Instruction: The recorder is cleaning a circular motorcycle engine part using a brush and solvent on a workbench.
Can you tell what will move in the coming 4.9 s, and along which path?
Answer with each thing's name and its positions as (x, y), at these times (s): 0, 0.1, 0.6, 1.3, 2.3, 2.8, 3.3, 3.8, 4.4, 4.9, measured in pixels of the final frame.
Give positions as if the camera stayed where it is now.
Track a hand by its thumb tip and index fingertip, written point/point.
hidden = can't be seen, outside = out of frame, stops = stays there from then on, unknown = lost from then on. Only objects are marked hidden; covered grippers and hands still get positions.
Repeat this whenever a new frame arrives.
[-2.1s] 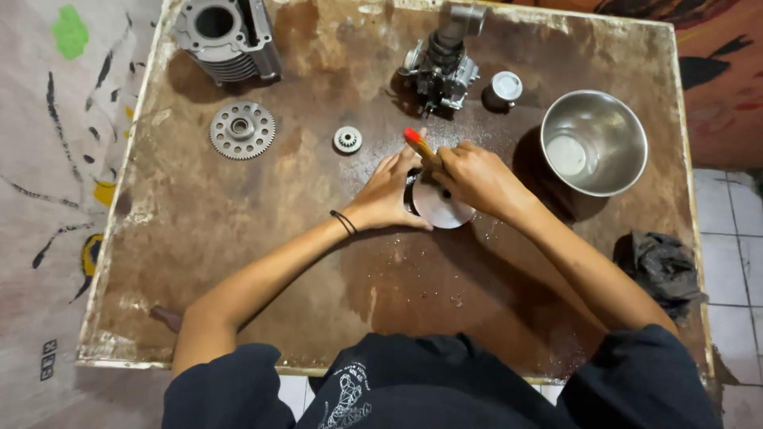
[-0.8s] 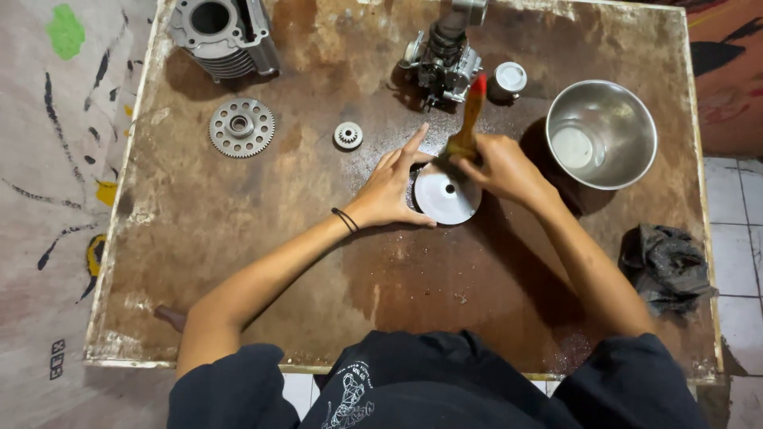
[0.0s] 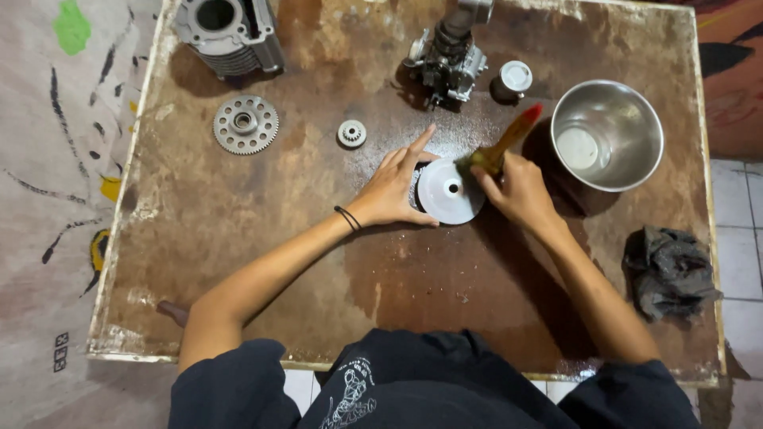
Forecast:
wooden paintbrush with red tip: (501, 144) (493, 149) (475, 127) (445, 136) (440, 127) (433, 142) (435, 140) (432, 154) (424, 168) (430, 157)
right hand: (474, 177)/(477, 161) (471, 171)/(476, 159) (465, 160)/(471, 143) (444, 174)/(450, 162) (440, 164)/(444, 153) (438, 182)/(446, 166) (440, 173)/(450, 164) (442, 171)/(454, 161) (440, 200)/(439, 182) (445, 174)/(454, 166)

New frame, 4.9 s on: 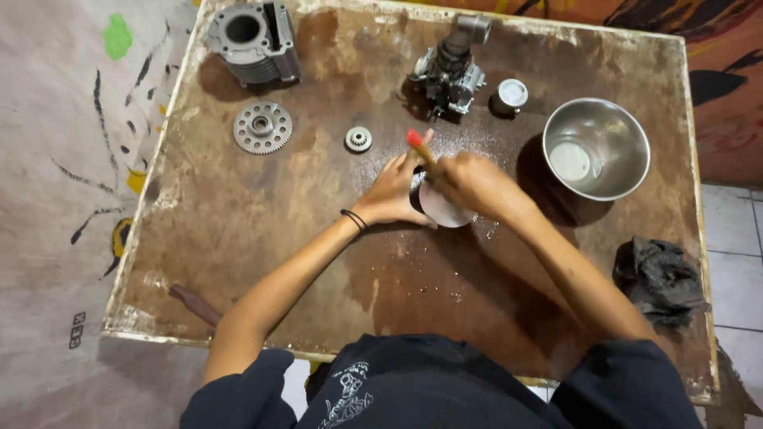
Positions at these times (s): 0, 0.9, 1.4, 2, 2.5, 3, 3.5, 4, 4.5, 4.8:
wooden paintbrush with red tip: (428, 161) (433, 212) (453, 215) (456, 213) (448, 232) (447, 221) (451, 197) (443, 209) (429, 222) (432, 221)
left hand: (435, 226)/(426, 133) (433, 221)/(431, 133) (434, 221)/(433, 133) (432, 229)/(438, 145) (433, 228)/(440, 165) stops
right hand: (441, 176)/(450, 170) (437, 227)/(444, 215) (455, 214)/(455, 208) (448, 222)/(449, 212) (461, 232)/(451, 212) (456, 220)/(452, 210) (456, 215)/(451, 202) (445, 229)/(438, 213) (443, 219)/(449, 207) (446, 227)/(440, 210)

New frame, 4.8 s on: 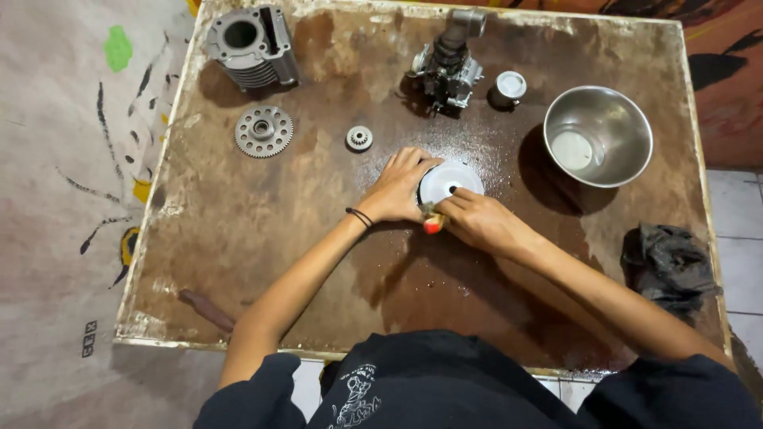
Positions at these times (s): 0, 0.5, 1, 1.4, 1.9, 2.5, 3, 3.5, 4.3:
wooden paintbrush with red tip: (433, 218) (448, 203) (444, 181) (446, 209) (466, 182) (469, 191) (472, 182) (482, 151) (486, 148)
right hand: (447, 223)/(440, 207) (447, 202)/(452, 195) (443, 207)/(443, 199) (453, 203)/(450, 191) (456, 204)/(456, 194) (452, 213)/(455, 205) (459, 199)/(462, 187) (469, 177)/(470, 164) (467, 176)/(471, 164)

